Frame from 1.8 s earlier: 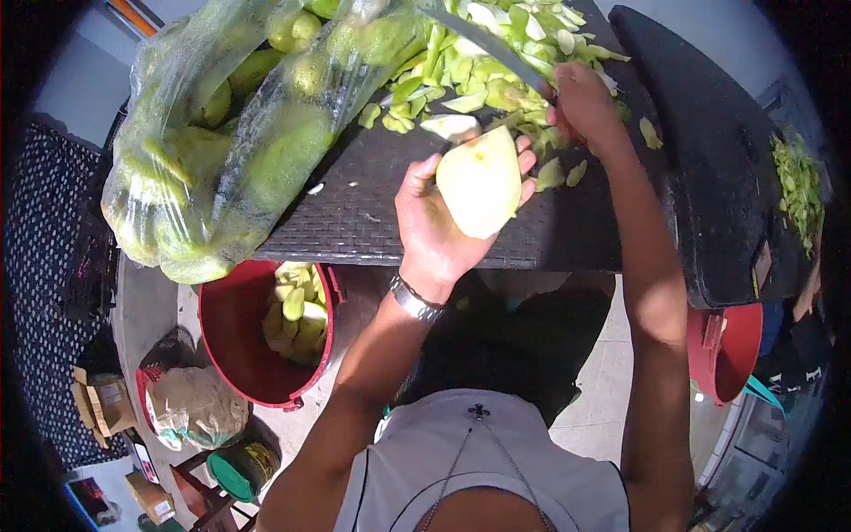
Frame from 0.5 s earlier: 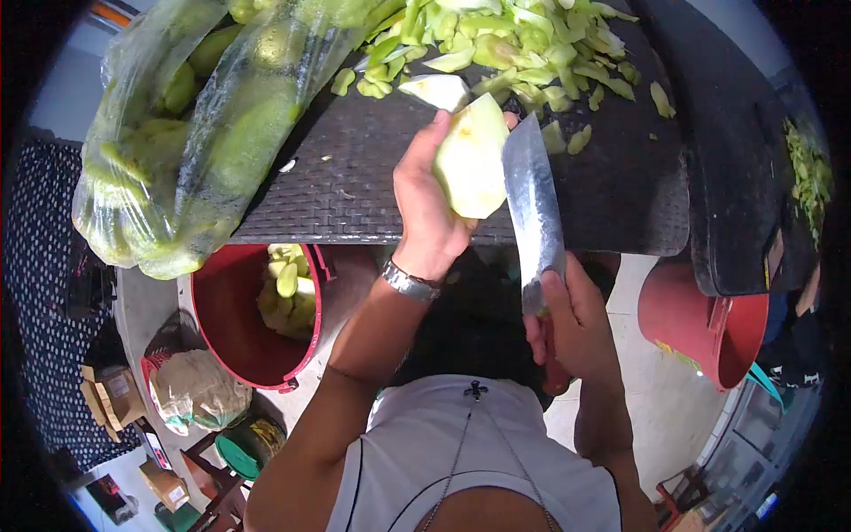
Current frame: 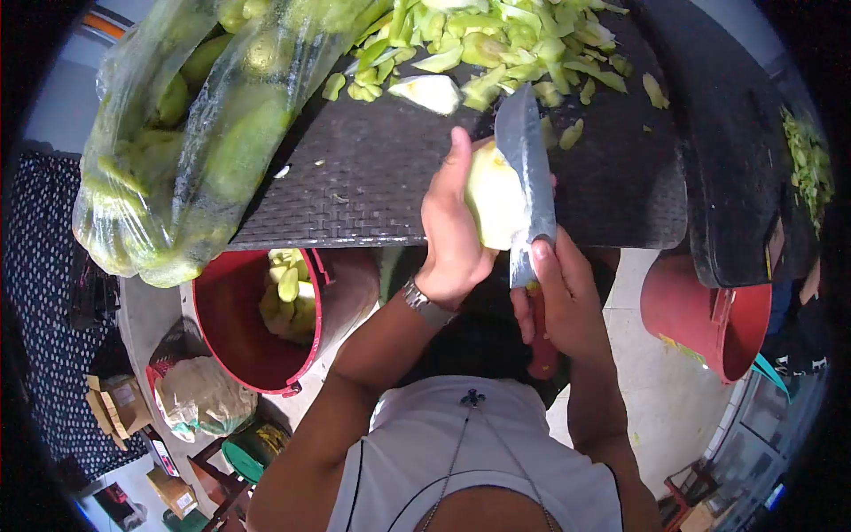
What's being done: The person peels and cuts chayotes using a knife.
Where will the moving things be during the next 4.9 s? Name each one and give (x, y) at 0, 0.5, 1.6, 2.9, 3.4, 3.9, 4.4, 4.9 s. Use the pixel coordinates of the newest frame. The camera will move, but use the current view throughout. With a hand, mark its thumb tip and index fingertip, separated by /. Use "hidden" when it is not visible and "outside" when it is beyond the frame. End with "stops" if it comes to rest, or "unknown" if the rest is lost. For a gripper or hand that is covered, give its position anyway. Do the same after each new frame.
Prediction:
large knife with red handle: (531, 206) (513, 194) (425, 208) (450, 42) (497, 12) (474, 139) (486, 167) (492, 156)
peeled pale chayote halves: (495, 193) (486, 187) (477, 156) (390, 109) (385, 98) (406, 131) (430, 138) (463, 155)
left hand: (444, 129)/(522, 140) (435, 124)/(517, 132) (415, 111)/(483, 110) (333, 79)/(385, 56) (333, 72)/(398, 48) (353, 88)/(406, 75) (386, 83)/(466, 78) (426, 102)/(494, 108)
right hand: (540, 241)/(518, 255) (531, 228)/(505, 244) (467, 257)/(505, 218) (464, 82)/(459, 135) (480, 44)/(484, 73) (496, 170)/(475, 188) (498, 205)/(477, 219) (503, 187)/(477, 217)

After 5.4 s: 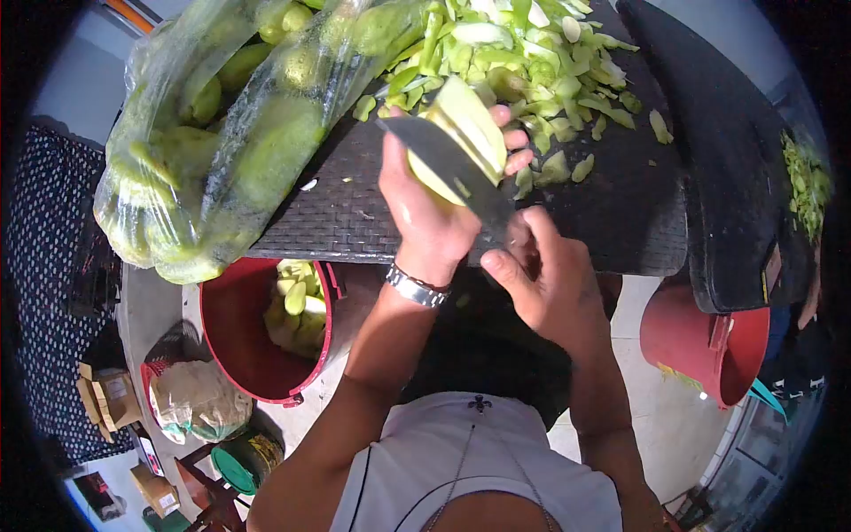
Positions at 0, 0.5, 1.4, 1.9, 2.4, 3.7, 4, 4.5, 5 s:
large knife with red handle: (463, 180) (431, 188) (531, 102) (539, 93) (531, 109) (612, 123) (613, 115) (441, 197) (443, 178)
peeled pale chayote halves: (460, 137) (484, 150) (443, 140) (287, 302) hidden hidden hidden hidden hidden
long green chayote: hidden hidden hidden hidden hidden (340, 38) (471, 152) (510, 132) (454, 224)
left hand: (386, 118)/(472, 91) (417, 147)/(487, 107) (388, 104)/(451, 92) (294, 340)/(321, 269) (235, 189)/(233, 177) (271, 40)/(358, 33) (468, 136)/(504, 137) (502, 196)/(505, 169) (473, 220)/(472, 165)
right hand: (482, 257)/(519, 242) (475, 245)/(498, 212) (536, 123)/(505, 168) (552, 167)/(568, 163) (547, 180)/(567, 166) (592, 198)/(592, 205) (595, 190)/(599, 192) (515, 267)/(557, 99) (522, 229)/(536, 122)

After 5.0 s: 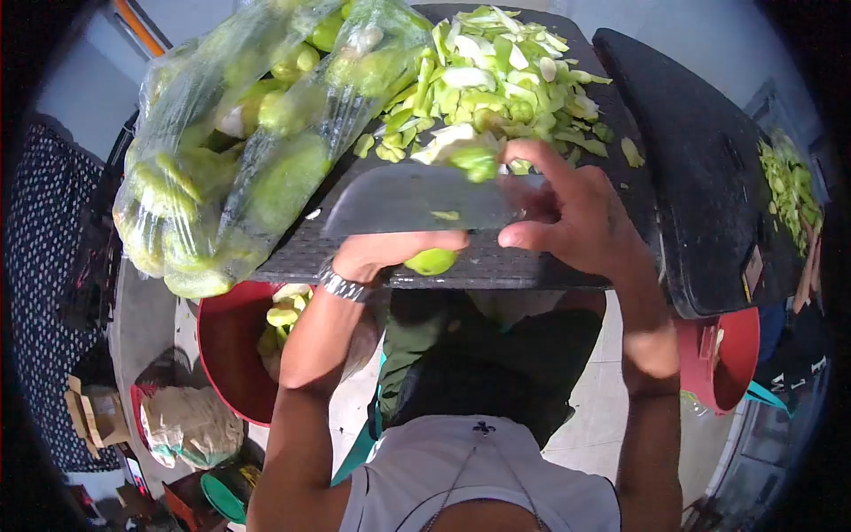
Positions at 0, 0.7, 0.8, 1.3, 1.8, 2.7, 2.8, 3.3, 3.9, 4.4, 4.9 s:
large knife with red handle: (436, 202) (542, 132) (549, 130) (540, 158) (453, 182) (500, 127) (472, 150) (509, 131) (474, 163) (448, 292) (509, 146)
long green chayote: (445, 246) (417, 166) (421, 166) (487, 190) (479, 214) (454, 204) (453, 200) (449, 208) (443, 211) (464, 220) (451, 202)
left hand: (462, 241)/(459, 194) (321, 119)/(417, 113) (310, 136)/(411, 122) (516, 223)/(497, 172) (499, 241)/(476, 170) (469, 249)/(448, 193) (469, 239)/(458, 190) (454, 249)/(440, 193) (450, 266)/(464, 202) (477, 269)/(495, 214) (455, 260)/(457, 169)
right hand: (502, 241)/(511, 154) (577, 184)/(569, 172) (580, 180)/(579, 182) (563, 213)/(586, 206) (512, 193)/(553, 180) (533, 164)/(552, 170) (510, 194)/(528, 179) (541, 156)/(565, 161) (519, 198)/(551, 196) (509, 304)/(543, 243) (549, 177)/(563, 184)

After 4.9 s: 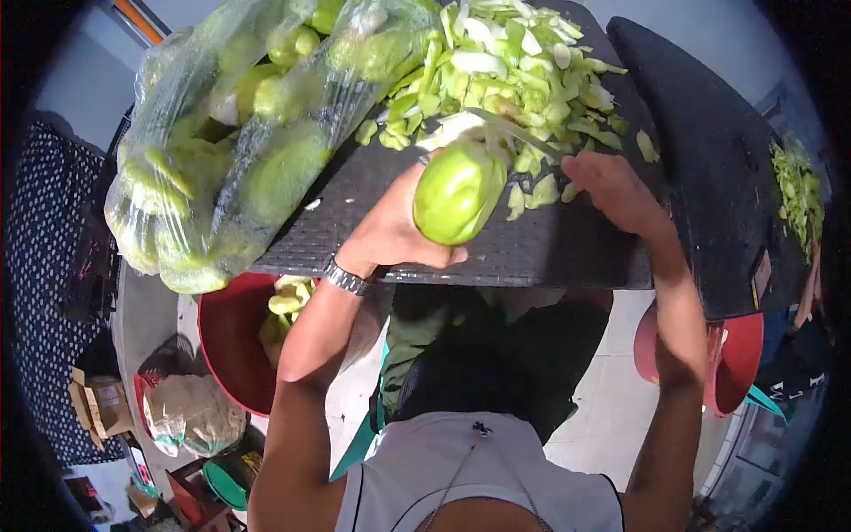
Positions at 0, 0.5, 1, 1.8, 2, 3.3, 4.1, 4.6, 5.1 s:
large knife with red handle: (521, 136) (502, 152) (474, 158) (487, 164) (462, 221) (489, 162) (460, 238) (459, 216) (457, 236)
long green chayote: (459, 196) (463, 194) (483, 203) (479, 208) (491, 182) (481, 214) (488, 202) (487, 215) (491, 197)
left hand: (462, 259)/(465, 160) (496, 233)/(491, 207) (499, 245)/(482, 214) (478, 248)/(451, 185) (475, 252)/(470, 184) (444, 247)/(435, 192) (485, 277)/(476, 223) (485, 271)/(471, 211) (483, 260)/(482, 222)
right hand: (563, 171)/(577, 178) (540, 202)/(575, 194) (518, 199)/(562, 180) (539, 195)/(566, 183) (519, 238)/(551, 204) (540, 222)/(575, 198) (509, 242)/(555, 209) (523, 224)/(558, 189) (505, 256)/(542, 217)

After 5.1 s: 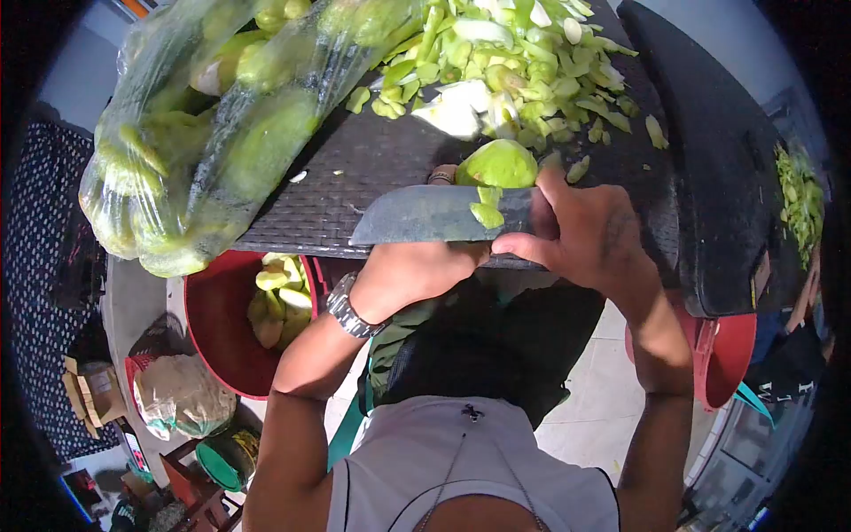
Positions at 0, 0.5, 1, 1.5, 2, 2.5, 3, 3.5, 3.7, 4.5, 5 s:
large knife with red handle: (455, 214) (450, 201) (453, 173) (478, 126) (537, 87) (507, 114) (476, 135) (580, 89) (576, 93) (575, 117) (457, 216)
long green chayote: (493, 173) (490, 165) (485, 152) (476, 191) (474, 196) (455, 199) (440, 210) (374, 135) (439, 189) (481, 149) (506, 153)
left hand: (482, 241)/(484, 199) (480, 230)/(477, 180) (462, 226)/(443, 214) (498, 242)/(492, 194) (498, 260)/(503, 221) (472, 268)/(489, 215) (433, 293)/(481, 236) (308, 121)/(429, 103) (406, 128)/(470, 127) (438, 124)/(508, 130) (467, 143)/(517, 147)
right hand: (508, 239)/(549, 197) (494, 238)/(542, 202) (491, 224)/(549, 199) (521, 200)/(565, 195) (557, 151)/(592, 158) (541, 159)/(572, 158) (514, 185)/(535, 170) (603, 135)/(586, 177) (596, 151)/(582, 191) (596, 195)/(585, 209) (499, 267)/(556, 223)

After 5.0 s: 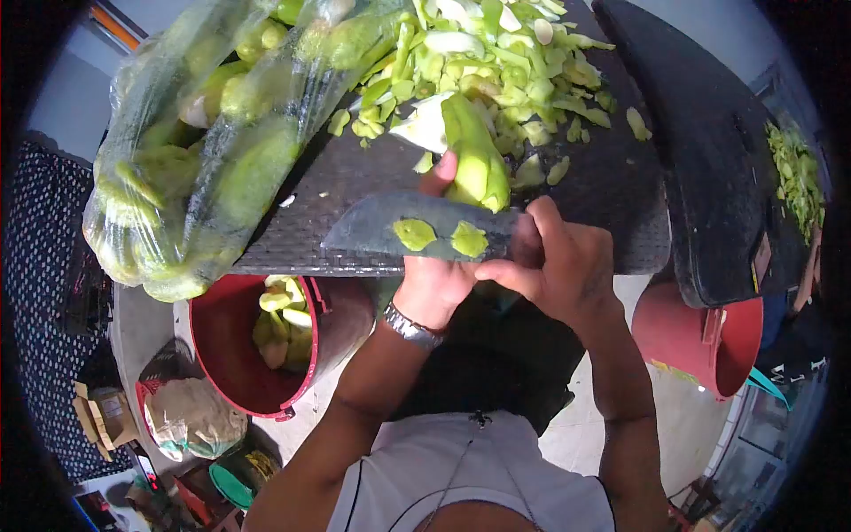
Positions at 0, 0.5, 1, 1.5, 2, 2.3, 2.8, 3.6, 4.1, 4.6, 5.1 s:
large knife with red handle: (432, 229) (418, 236) (420, 226) (414, 212) (505, 92) (488, 98) (447, 114) (416, 217) (412, 248) (404, 255) (437, 183)
long green chayote: (476, 162) (466, 167) (464, 164) (458, 167) (434, 192) (413, 171) (423, 175) (422, 175) (429, 170) (437, 174) (446, 205)
left hand: (435, 157)/(488, 156) (419, 167)/(472, 160) (401, 174)/(459, 164) (397, 181)/(449, 176) (379, 190)/(446, 177) (372, 162)/(429, 148) (380, 144)/(426, 143) (382, 156)/(429, 153) (382, 168)/(439, 164) (386, 163)/(448, 158) (399, 177)/(462, 176)
right hand: (477, 276)/(531, 227) (481, 266)/(522, 232) (485, 254)/(516, 218) (474, 242)/(511, 207) (534, 119)/(557, 121) (498, 134)/(531, 144) (453, 184)/(499, 169) (462, 258)/(510, 216) (459, 274)/(505, 226) (451, 288)/(498, 231) (482, 230)/(530, 195)

